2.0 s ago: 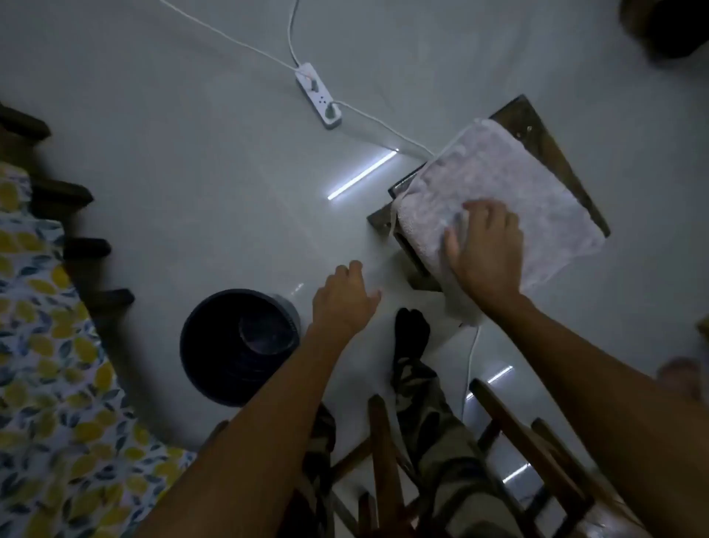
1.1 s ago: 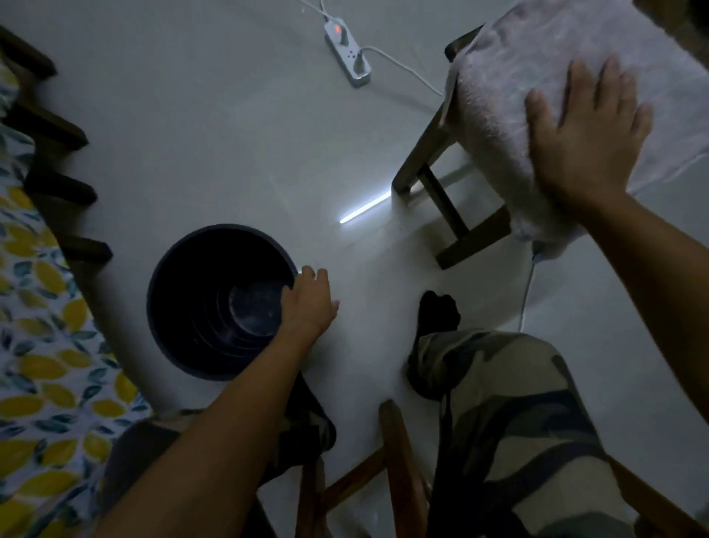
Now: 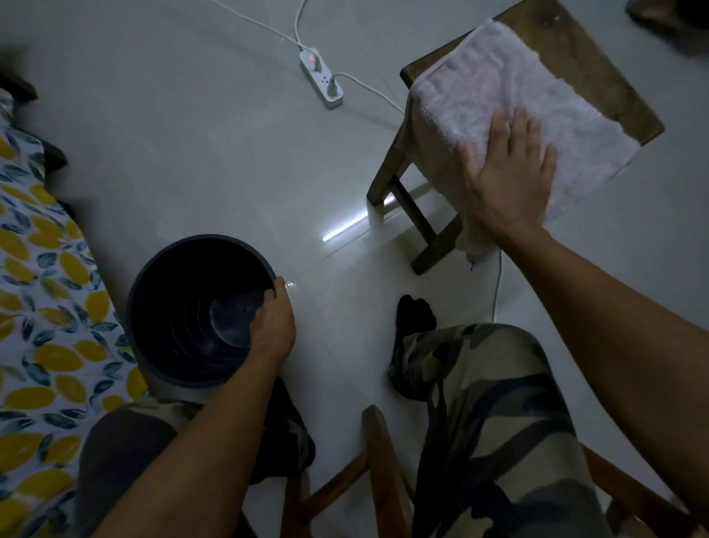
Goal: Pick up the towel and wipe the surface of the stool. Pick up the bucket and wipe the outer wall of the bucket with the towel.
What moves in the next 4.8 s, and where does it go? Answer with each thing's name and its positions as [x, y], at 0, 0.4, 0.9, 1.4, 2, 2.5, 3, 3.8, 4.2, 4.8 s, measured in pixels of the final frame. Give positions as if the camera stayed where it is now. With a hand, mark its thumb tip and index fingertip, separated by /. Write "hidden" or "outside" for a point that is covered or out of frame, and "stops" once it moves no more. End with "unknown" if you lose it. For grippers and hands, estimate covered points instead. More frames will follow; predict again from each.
pale pink towel: [515, 124] [516, 128] [500, 158] [312, 234] [262, 260] [218, 291] [229, 271] [270, 251] [245, 250] [244, 254]
black plastic bucket: [205, 311] [206, 308] [233, 289] [273, 295] [254, 305] [239, 290] [255, 281] [242, 287] [247, 289] [249, 286]
left hand: [277, 311]/[279, 280] [279, 311]/[273, 275] [272, 284]/[244, 254] [218, 303]/[220, 284] [209, 311]/[195, 292] [188, 301]/[174, 272] [247, 315]/[180, 278] [241, 313]/[172, 264] [240, 313]/[177, 263] [241, 313]/[182, 262]
right hand: [467, 142]/[508, 108] [460, 147]/[506, 110] [436, 162]/[442, 148] [356, 176]/[343, 176] [281, 219]/[298, 215] [247, 274]/[236, 281] [217, 298]/[229, 278] [255, 274]/[262, 251] [217, 258]/[216, 240] [217, 260]/[217, 247]

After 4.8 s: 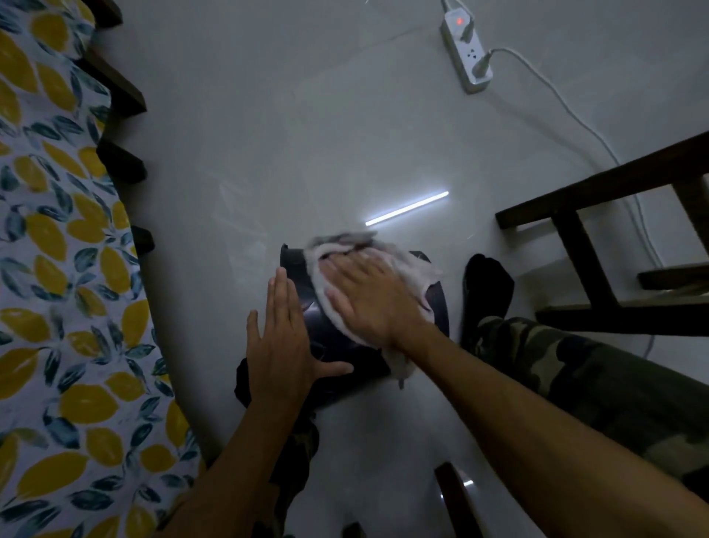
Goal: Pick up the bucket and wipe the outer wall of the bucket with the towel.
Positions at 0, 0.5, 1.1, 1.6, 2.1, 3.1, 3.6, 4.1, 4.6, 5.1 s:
pale pink towel: [374, 288] [378, 296] [374, 300] [394, 305] [416, 302] [387, 316] [419, 301] [425, 306] [427, 305] [425, 267]
black plastic bucket: [357, 319] [359, 322] [360, 318] [358, 322] [355, 314] [369, 324] [356, 328] [356, 331] [357, 332] [351, 283]
left hand: [359, 369]/[290, 280] [363, 374]/[295, 288] [346, 341]/[296, 275] [364, 373]/[298, 293] [370, 379]/[299, 290] [362, 339]/[295, 276] [373, 376]/[293, 289] [378, 391]/[298, 300] [388, 402]/[303, 313] [357, 351]/[308, 271]
right hand: [332, 286]/[328, 262] [324, 312]/[325, 275] [318, 328]/[320, 299] [356, 365]/[354, 322] [424, 265]/[422, 261] [347, 372]/[341, 339] [405, 284]/[413, 262] [394, 269]/[395, 259] [399, 274]/[398, 278] [443, 247]/[431, 263]

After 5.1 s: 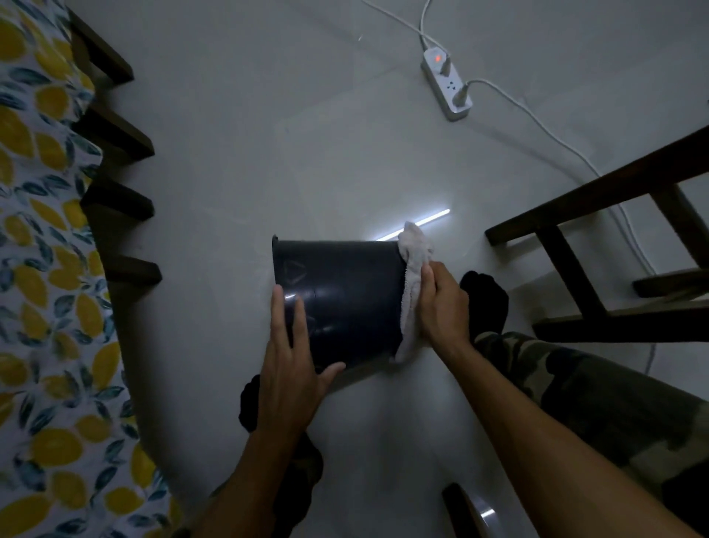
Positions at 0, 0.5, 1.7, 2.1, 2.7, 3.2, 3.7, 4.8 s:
pale pink towel: [413, 286] [436, 339] [365, 352] [405, 363] [436, 363] [415, 339] [418, 361] [349, 389]
black plastic bucket: [341, 305] [355, 349] [372, 383] [378, 389] [369, 377] [354, 376] [350, 385] [372, 380]
left hand: [351, 371]/[300, 296] [349, 366]/[297, 337] [400, 443]/[313, 368] [406, 471]/[332, 383] [400, 446]/[334, 354] [378, 405]/[309, 341] [389, 430]/[306, 349] [304, 362]/[315, 358]
right hand: [429, 267]/[419, 282] [454, 334]/[440, 355] [330, 356]/[323, 336] [367, 378]/[367, 357] [418, 292]/[422, 310] [412, 345]/[420, 329] [409, 329]/[416, 301] [346, 478]/[338, 432]

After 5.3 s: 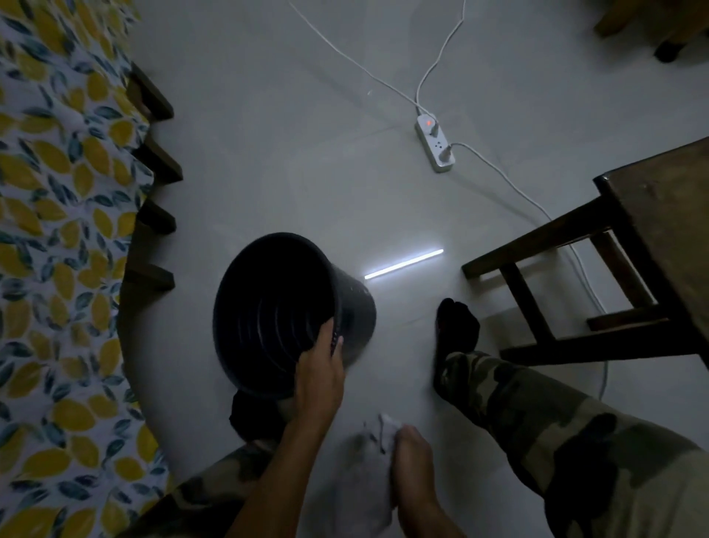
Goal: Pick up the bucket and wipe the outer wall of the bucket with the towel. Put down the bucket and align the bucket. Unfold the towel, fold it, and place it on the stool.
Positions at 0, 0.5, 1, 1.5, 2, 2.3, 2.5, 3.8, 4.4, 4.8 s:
pale pink towel: [368, 477] [381, 394] [368, 416] outside hidden hidden hidden hidden outside outside
black plastic bucket: [290, 316] [294, 328] stops
left hand: [338, 341]/[333, 318] [357, 380]/[357, 351] [355, 382]/[375, 391] [341, 423]/[421, 426] unknown
right hand: [385, 431]/[380, 445] [396, 379]/[392, 393] [376, 392]/[361, 398] [449, 535]/outside unknown

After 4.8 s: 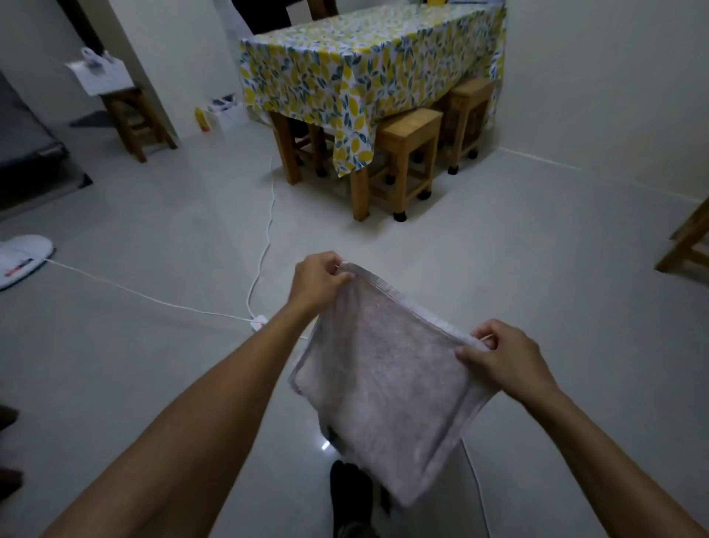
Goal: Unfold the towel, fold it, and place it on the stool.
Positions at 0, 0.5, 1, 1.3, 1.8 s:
pale pink towel: [388, 377] [395, 383] [393, 394] [393, 388] [395, 377]
left hand: [353, 273]/[350, 273] [372, 274]/[370, 276] [396, 324]/[390, 305] [397, 329]/[391, 304] [397, 373]/[382, 343]
right hand: [458, 353]/[469, 347] [466, 343]/[476, 340] [416, 363]/[431, 339] [415, 364]/[429, 337] [410, 377]/[421, 350]

